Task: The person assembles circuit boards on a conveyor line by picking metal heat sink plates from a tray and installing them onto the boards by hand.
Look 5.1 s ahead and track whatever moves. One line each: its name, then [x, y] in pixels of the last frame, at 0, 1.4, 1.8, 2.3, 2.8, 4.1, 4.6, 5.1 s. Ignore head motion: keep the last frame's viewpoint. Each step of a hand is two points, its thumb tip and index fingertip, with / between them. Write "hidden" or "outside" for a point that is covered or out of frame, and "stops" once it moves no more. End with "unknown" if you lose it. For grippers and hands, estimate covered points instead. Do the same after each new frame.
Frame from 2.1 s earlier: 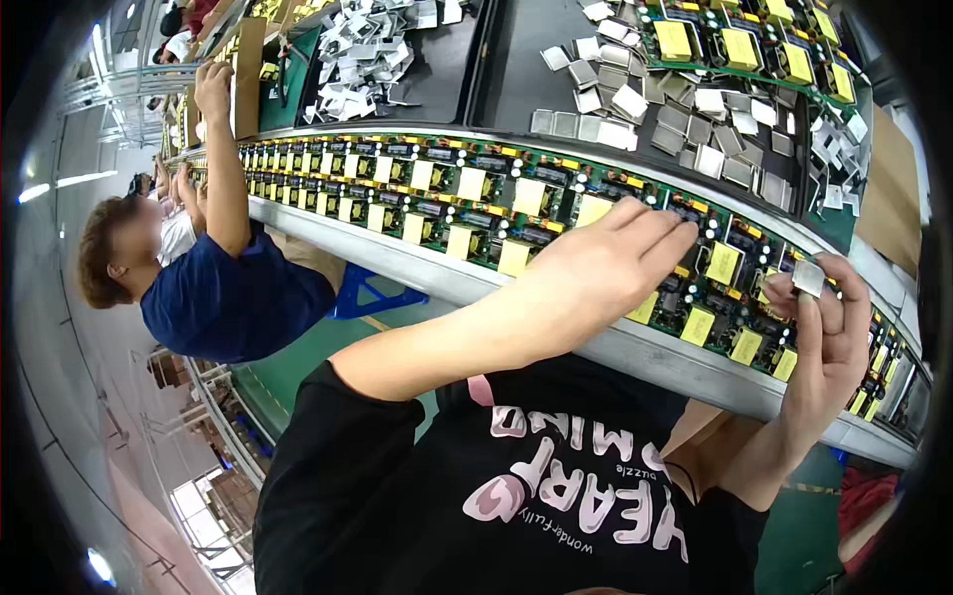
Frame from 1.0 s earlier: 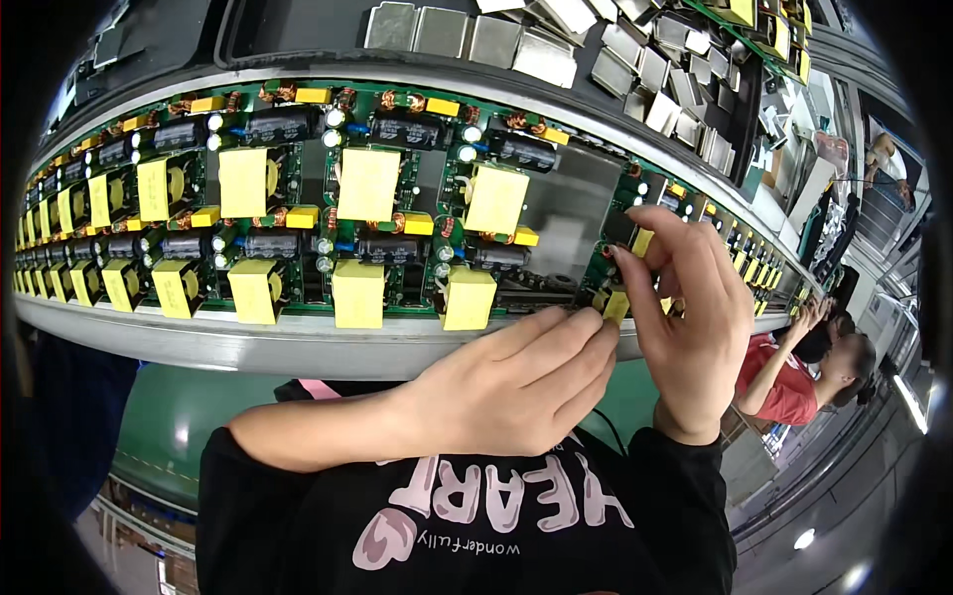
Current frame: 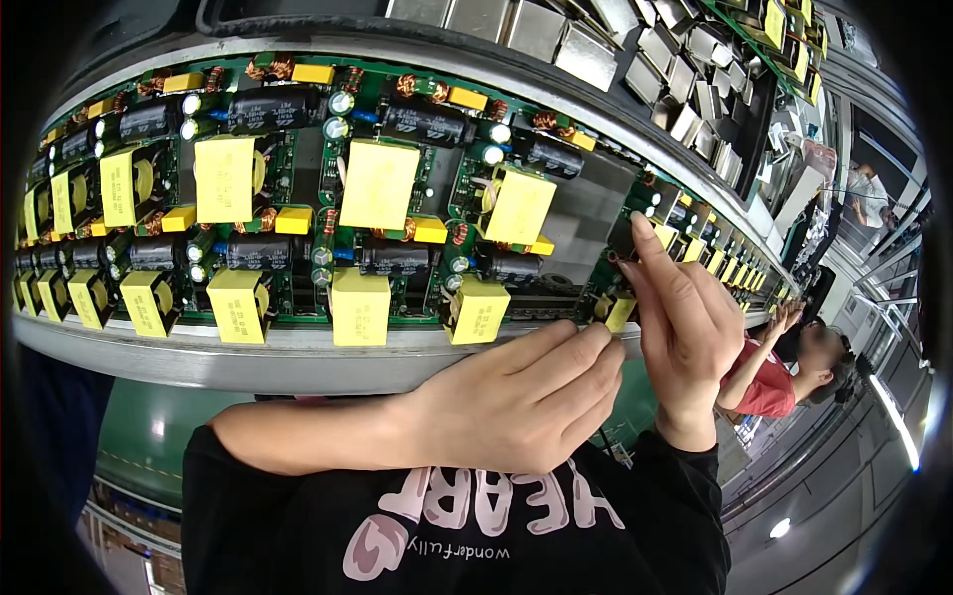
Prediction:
small metal heat sink plate: [624, 237] [647, 248] stops
small metal heat sink plate: hidden [726, 104] [761, 222] [737, 278] [726, 312] [685, 311] stops
small metal heat sink plate: hidden hidden hidden [668, 44] hidden [620, 282] [616, 277] [607, 284]
left hand: [591, 387]/[599, 363] [607, 258]/[668, 232] [630, 30]/[656, 12] [658, 35]/[670, 19] [689, 21]/[684, 4] [602, 321]/[611, 299] [582, 329]/[610, 301] [571, 330]/[606, 299]
right hand: [635, 269]/[639, 222] [742, 127]/[740, 100] [773, 227]/[773, 181] [746, 281]/[733, 248] [722, 317]/[728, 292] [684, 327]/[698, 305] [683, 326]/[697, 304] [691, 330]/[699, 312]

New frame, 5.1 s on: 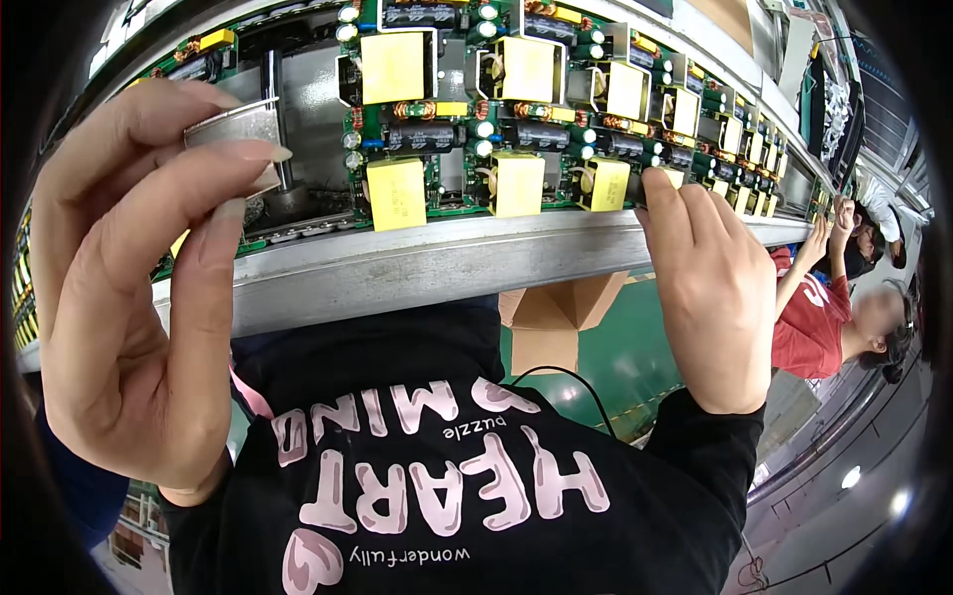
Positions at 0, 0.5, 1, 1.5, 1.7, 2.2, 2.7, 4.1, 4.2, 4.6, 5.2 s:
small metal heat sink plate: [238, 140] [248, 158] [262, 156] [266, 158] [273, 156] [281, 166] [275, 170] [321, 255] [329, 242] [338, 230] hidden
left hand: [184, 213]/[228, 159] [190, 225]/[217, 150] [203, 217]/[230, 138] [207, 218]/[229, 141] [217, 214]/[241, 130] [225, 222]/[246, 145] [219, 224]/[239, 146] [298, 275]/[301, 211] [305, 270]/[314, 204] [316, 259]/[324, 194] [316, 256]/[325, 201]
right hand: [662, 222]/[664, 188] [648, 221]/[648, 176] [640, 219]/[658, 177] [640, 221]/[657, 179] [643, 220]/[658, 177] [643, 217]/[657, 177] [645, 226]/[654, 179] [644, 217]/[659, 180] [647, 215]/[660, 177] stops

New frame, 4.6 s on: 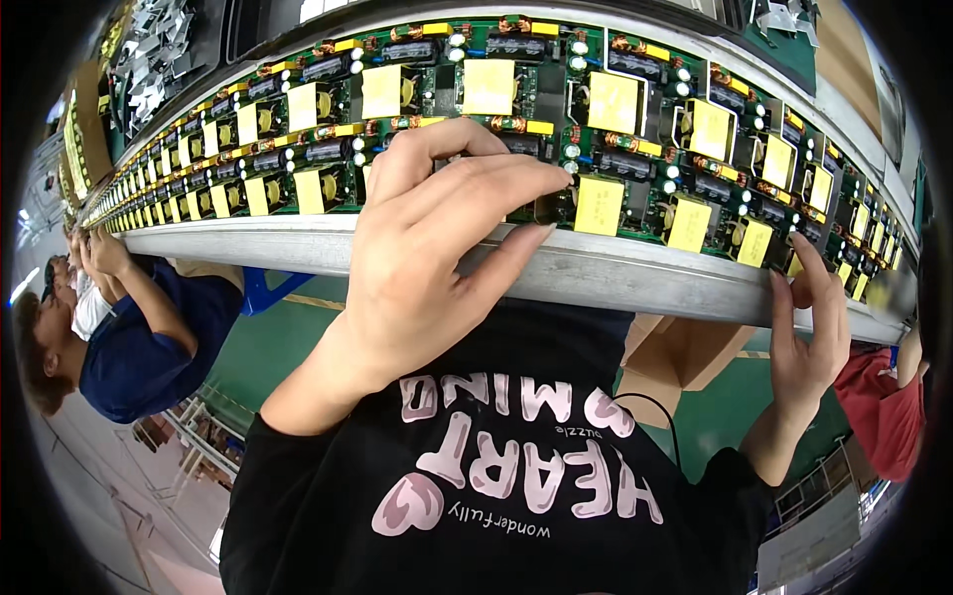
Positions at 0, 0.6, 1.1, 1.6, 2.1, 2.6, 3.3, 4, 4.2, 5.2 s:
small metal heat sink plate: [548, 208] hidden hidden hidden [547, 167] [551, 165] [565, 204] hidden hidden hidden
small metal heat sink plate: hidden hidden hidden hidden hidden hidden [813, 78] [747, 215] [751, 216] [755, 237]
left hand: [519, 225]/[549, 178] [524, 223]/[554, 184] [540, 223]/[565, 178] [547, 214]/[570, 167] [541, 220]/[555, 176] [540, 222]/[562, 171] [553, 203]/[557, 167] [557, 267]/[558, 239] [581, 283]/[602, 241] [604, 279]/[634, 224]
right hand: [781, 275]/[800, 238] [783, 279]/[799, 239] [791, 272]/[807, 228] [799, 272]/[818, 233] [784, 101]/[767, 47] outside [814, 117]/[786, 80] [746, 235]/[758, 178] [744, 234]/[763, 178] [757, 258]/[768, 224]

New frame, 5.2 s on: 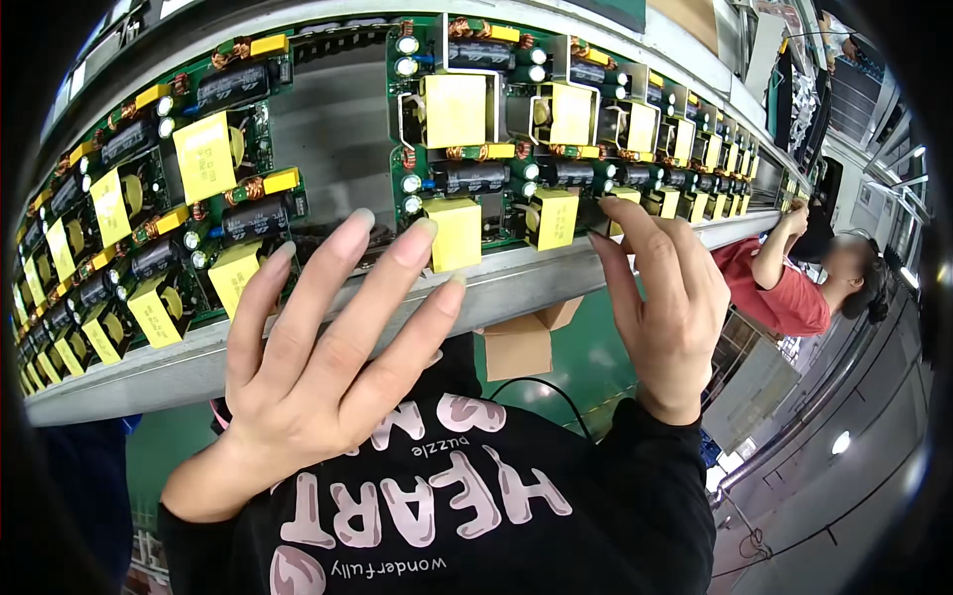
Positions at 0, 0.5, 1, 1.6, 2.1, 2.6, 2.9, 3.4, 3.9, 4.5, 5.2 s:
small metal heat sink plate: hidden hidden hidden hidden hidden [438, 318] [428, 245] [424, 248] [408, 249] stops
small metal heat sink plate: hidden hidden hidden hidden hidden hidden hidden hidden hidden outside [552, 418]
left hand: [426, 346]/[437, 281] [426, 346]/[432, 285] [425, 353]/[429, 296] [422, 349]/[432, 290] [419, 353]/[421, 303] [361, 396]/[370, 366] [351, 411]/[363, 382] [352, 418]/[364, 387] [343, 430]/[362, 392] [345, 444]/[366, 405] [508, 450]/[540, 397]
right hand: [605, 241]/[615, 203] [602, 244]/[607, 194] [599, 242]/[604, 210] [597, 234]/[613, 214] [592, 234]/[608, 211] [446, 287]/[426, 228] [409, 283]/[380, 231] [407, 284]/[372, 232] [410, 267]/[363, 211] unknown

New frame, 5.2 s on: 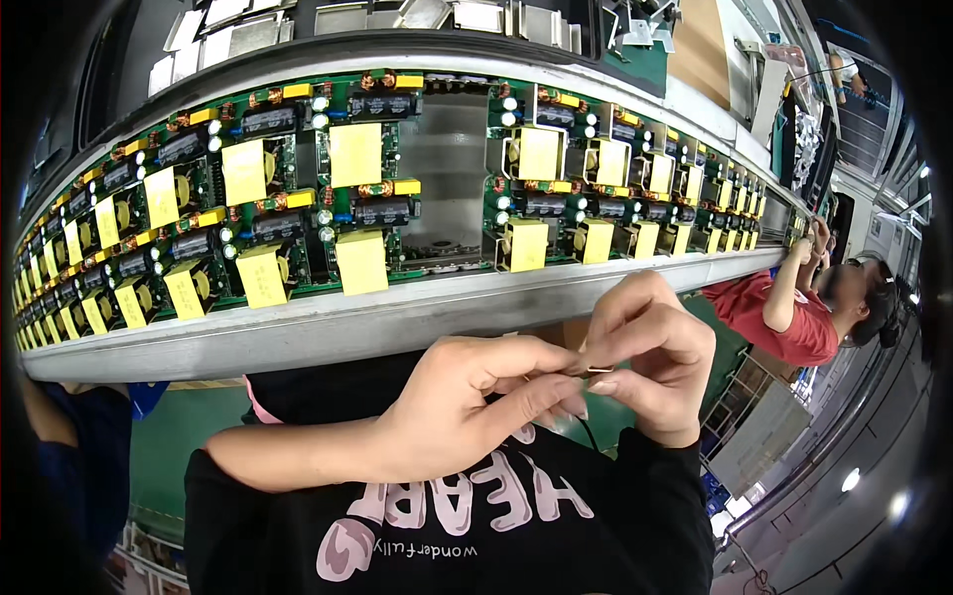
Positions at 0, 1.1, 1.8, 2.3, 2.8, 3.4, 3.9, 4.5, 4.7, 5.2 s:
small metal heat sink plate: [596, 372] [554, 247] [551, 246] [555, 245] [555, 247] [508, 241] stops
small metal heat sink plate: hidden hidden hidden hidden hidden hidden hidden outside outside [479, 348]
left hand: [563, 400]/[585, 363] [520, 396]/[543, 346] [520, 391]/[542, 348] [518, 389]/[544, 348] [521, 388]/[545, 348] [517, 396]/[540, 356] [525, 411]/[538, 378] [486, 392]/[495, 377] [486, 385]/[489, 360] [468, 359]/[442, 348]
right hand: [580, 389]/[584, 360] [560, 269]/[567, 228] [551, 270]/[556, 222] [556, 271]/[558, 219] [556, 270]/[559, 222] [555, 272]/[559, 217] [613, 210]/[607, 174] outside outside [478, 351]/[474, 349]

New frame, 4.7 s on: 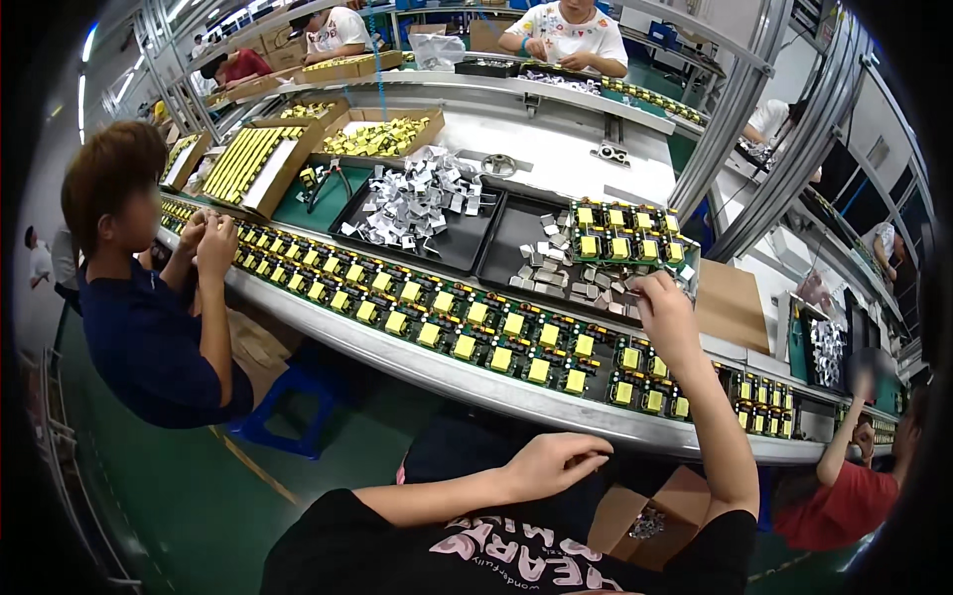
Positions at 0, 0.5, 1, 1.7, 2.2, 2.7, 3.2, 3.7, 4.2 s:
small metal heat sink plate: [631, 293] [599, 457] [615, 461] [702, 448] [698, 418] stops
left hand: [602, 462]/[606, 448] [592, 462]/[579, 457] [608, 467]/[599, 464] [669, 473]/[673, 462] [658, 460]/[677, 439] stops
right hand: [637, 303]/[633, 292] [597, 461]/[597, 455] [620, 461]/[618, 462] [692, 451]/[700, 448] [696, 415]/[704, 416] stops

